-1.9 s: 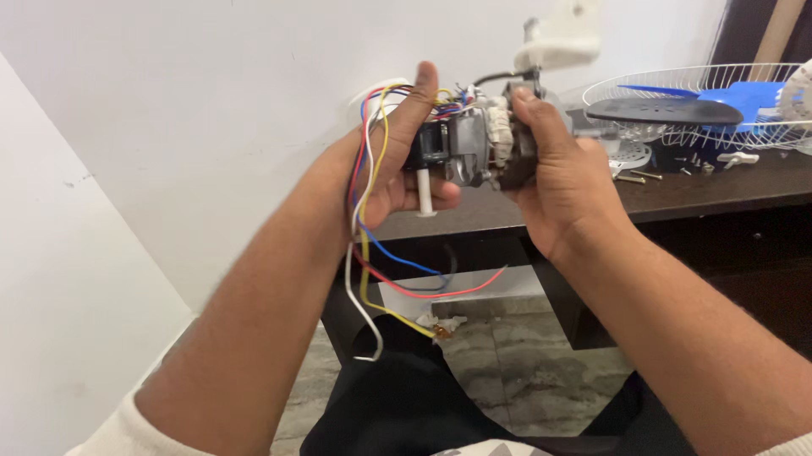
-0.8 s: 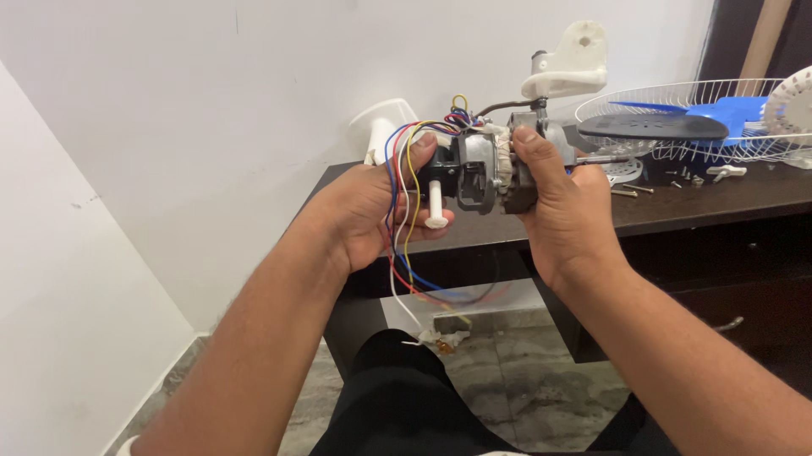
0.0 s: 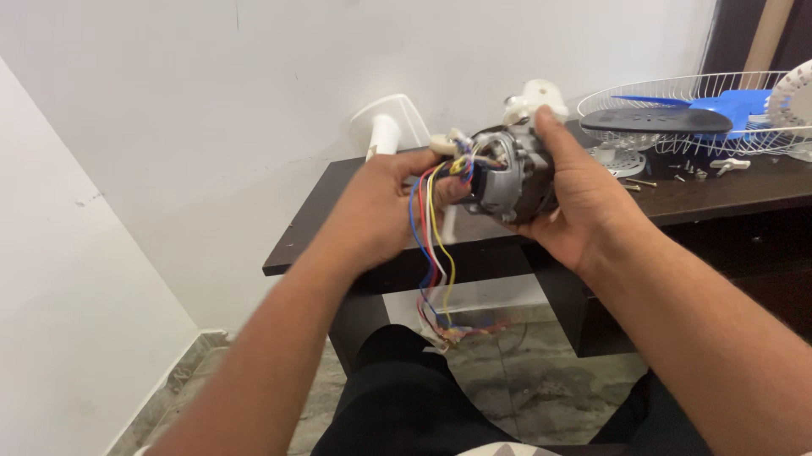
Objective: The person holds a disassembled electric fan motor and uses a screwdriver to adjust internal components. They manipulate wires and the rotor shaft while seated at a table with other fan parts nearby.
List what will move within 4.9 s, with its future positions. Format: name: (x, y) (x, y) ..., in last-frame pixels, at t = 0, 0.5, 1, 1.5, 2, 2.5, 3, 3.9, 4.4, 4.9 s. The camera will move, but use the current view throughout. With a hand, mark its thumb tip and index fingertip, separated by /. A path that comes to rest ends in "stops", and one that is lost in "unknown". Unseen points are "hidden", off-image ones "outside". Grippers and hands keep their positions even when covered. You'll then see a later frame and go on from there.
electric fan motor with wires and white bracket: (505, 175) (499, 170) (466, 145) (462, 135) (469, 152) (468, 162) (499, 170) (531, 171) (519, 174) (535, 174)
left hand: (469, 186)/(458, 175) (440, 166)/(446, 190) (387, 145)/(418, 170) (382, 145)/(413, 166) (393, 173)/(429, 192) (407, 179)/(445, 201) (439, 188)/(467, 214) (464, 189)/(488, 213) (455, 196)/(486, 211) (406, 237)/(413, 258)
right hand: (543, 112)/(516, 138) (563, 122)/(512, 154) (527, 110)/(490, 125) (519, 106)/(484, 129) (512, 147)/(495, 114) (516, 164)/(495, 117) (518, 171)/(520, 132) (535, 147)/(560, 146) (506, 182)/(540, 152) (525, 163)/(556, 148)

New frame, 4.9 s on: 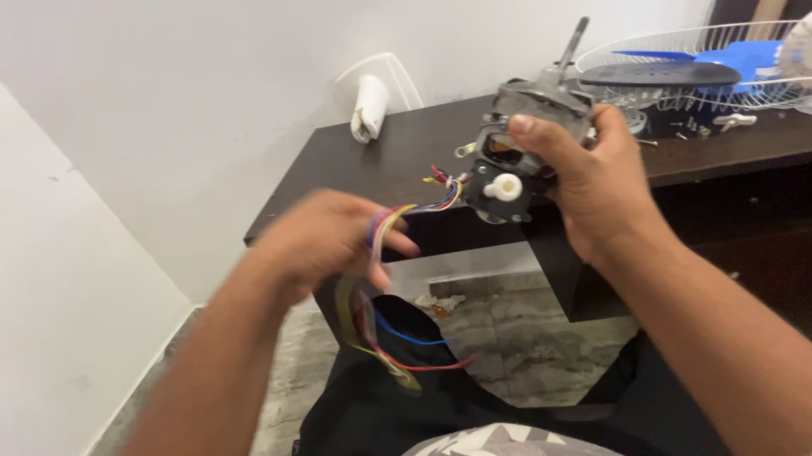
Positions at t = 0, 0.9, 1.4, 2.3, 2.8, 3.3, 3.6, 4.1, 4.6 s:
electric fan motor with wires and white bracket: (530, 137) (558, 327) (539, 363) (540, 375) (540, 377) (537, 381) (534, 377) (517, 378) (518, 386)
left hand: (395, 212)/(404, 234) (542, 345)/(541, 304) (540, 395)/(524, 345) (532, 399)/(528, 346) (534, 398)/(528, 350) (524, 391)/(522, 352) (503, 358)/(529, 355) (463, 319)/(528, 349) (491, 360)/(525, 349)
right hand: (518, 125)/(553, 108) (568, 330)/(585, 294) (559, 393)/(566, 336) (581, 370)/(563, 342) (569, 384)/(558, 357) (554, 387)/(550, 365) (584, 342)/(546, 350) (567, 358)/(548, 345) (589, 356)/(581, 344)

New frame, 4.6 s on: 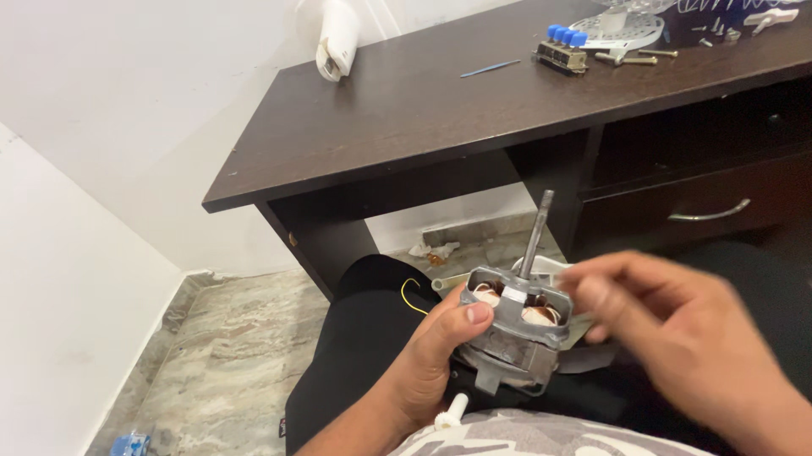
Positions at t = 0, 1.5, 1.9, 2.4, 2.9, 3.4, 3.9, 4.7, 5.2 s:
electric fan motor with wires and white bracket: (511, 332) (519, 339) (513, 354) (503, 360) (466, 362) (463, 278) (518, 285) (511, 284) (510, 277)
left hand: (480, 307)/(519, 293) (482, 318)/(524, 290) (476, 331)/(521, 313) (510, 408)/(489, 330) (426, 270)/(475, 359) (427, 228)/(484, 244) (500, 258)/(514, 265) (496, 273)/(528, 276) (510, 301)/(475, 238)
right hand: (588, 295)/(578, 284) (586, 325)/(555, 294) (567, 342)/(545, 320) (556, 361)/(538, 332) (521, 348)/(484, 312) (515, 270)/(513, 217) (542, 261)/(499, 283) (539, 273)/(512, 256) (541, 291)/(522, 235)

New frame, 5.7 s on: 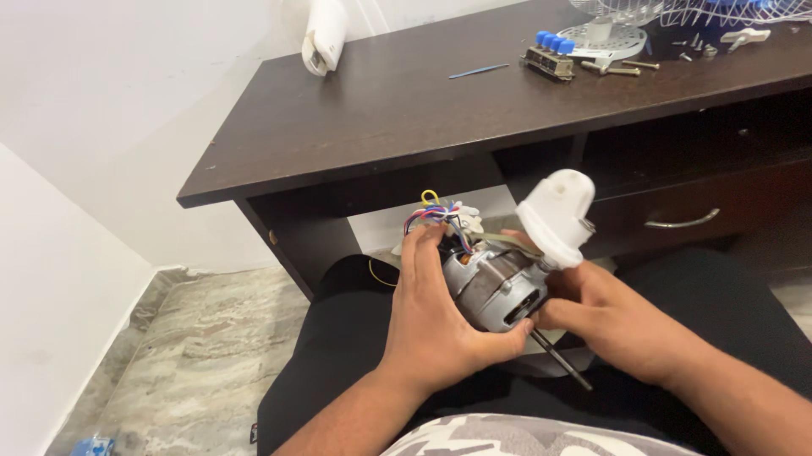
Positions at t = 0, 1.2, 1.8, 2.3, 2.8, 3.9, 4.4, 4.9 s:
electric fan motor with wires and white bracket: (495, 286) (510, 302) (513, 304) (497, 279) (459, 70) (425, 23) (423, 19) (416, 23)
left hand: (522, 329)/(435, 222) (533, 355)/(463, 233) (534, 357)/(472, 237) (533, 311)/(452, 225) outside/(462, 54) outside outside/(436, 19) outside/(430, 13)
right hand: (539, 316)/(508, 246) (553, 249)/(555, 221) (551, 250)/(554, 236) (636, 196)/(579, 215) (502, 116)/(522, 11) (440, 47)/outside (444, 52)/outside (445, 53)/outside

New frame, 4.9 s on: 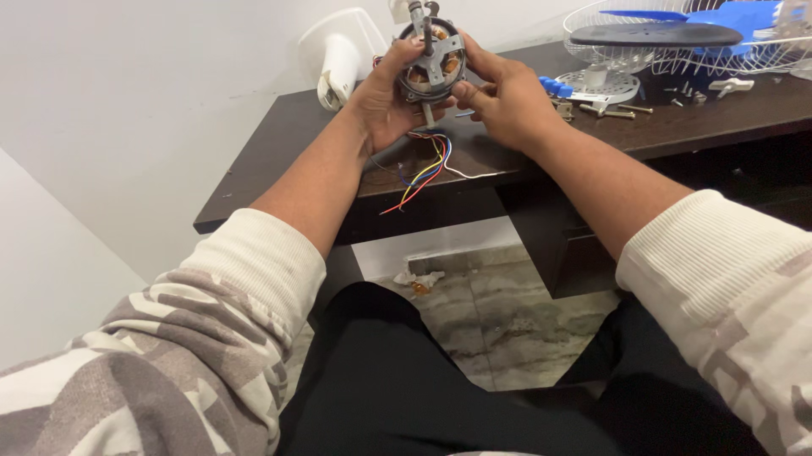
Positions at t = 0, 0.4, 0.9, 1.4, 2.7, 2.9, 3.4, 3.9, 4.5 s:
electric fan motor with wires and white bracket: (429, 63) (425, 66) (355, 37) (377, 54) (440, 97) (435, 87) (363, 47) (380, 46) (397, 47)
left hand: (414, 45)/(442, 54) (406, 40)/(430, 48) (298, 24)/(381, 10) (317, 21)/(400, 27) (429, 84)/(465, 61) (421, 68)/(455, 61) (310, 30)/(369, 34) (331, 5)/(391, 32) (428, 36)/(381, 24)
right hand: (455, 91)/(460, 31) (445, 97)/(470, 86) (360, 191)/(361, 164) (454, 85)/(448, 89) (471, 70)/(466, 74) (484, 66)/(471, 65) (477, 75)/(466, 85) (477, 69)/(464, 84) (426, 19)/(388, 8)

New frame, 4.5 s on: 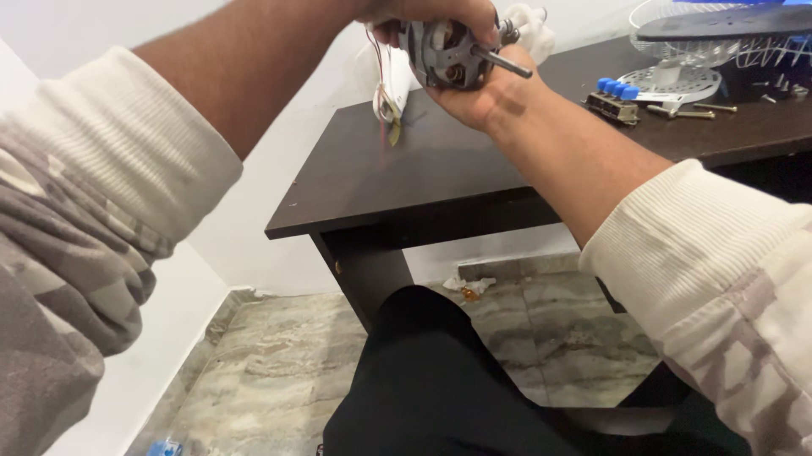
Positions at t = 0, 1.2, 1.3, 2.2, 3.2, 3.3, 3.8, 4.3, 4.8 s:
electric fan motor with wires and white bracket: (449, 51) (421, 52) (427, 58) (455, 69) (447, 67) (443, 62) stops
left hand: (483, 38)/(434, 29) (382, 1)/(438, 41) (390, 8)/(439, 50) (429, 36)/(473, 58) (426, 36)/(461, 59) (423, 37)/(459, 60) (420, 38)/(457, 58) stops
right hand: (479, 20)/(440, 11) (498, 69)/(489, 79) (502, 58)/(485, 76) (489, 82)/(477, 69) (723, 110)/(742, 91) (726, 112)/(745, 98) (758, 106)/(759, 111) (744, 110)/(754, 110) (742, 112)/(758, 112)

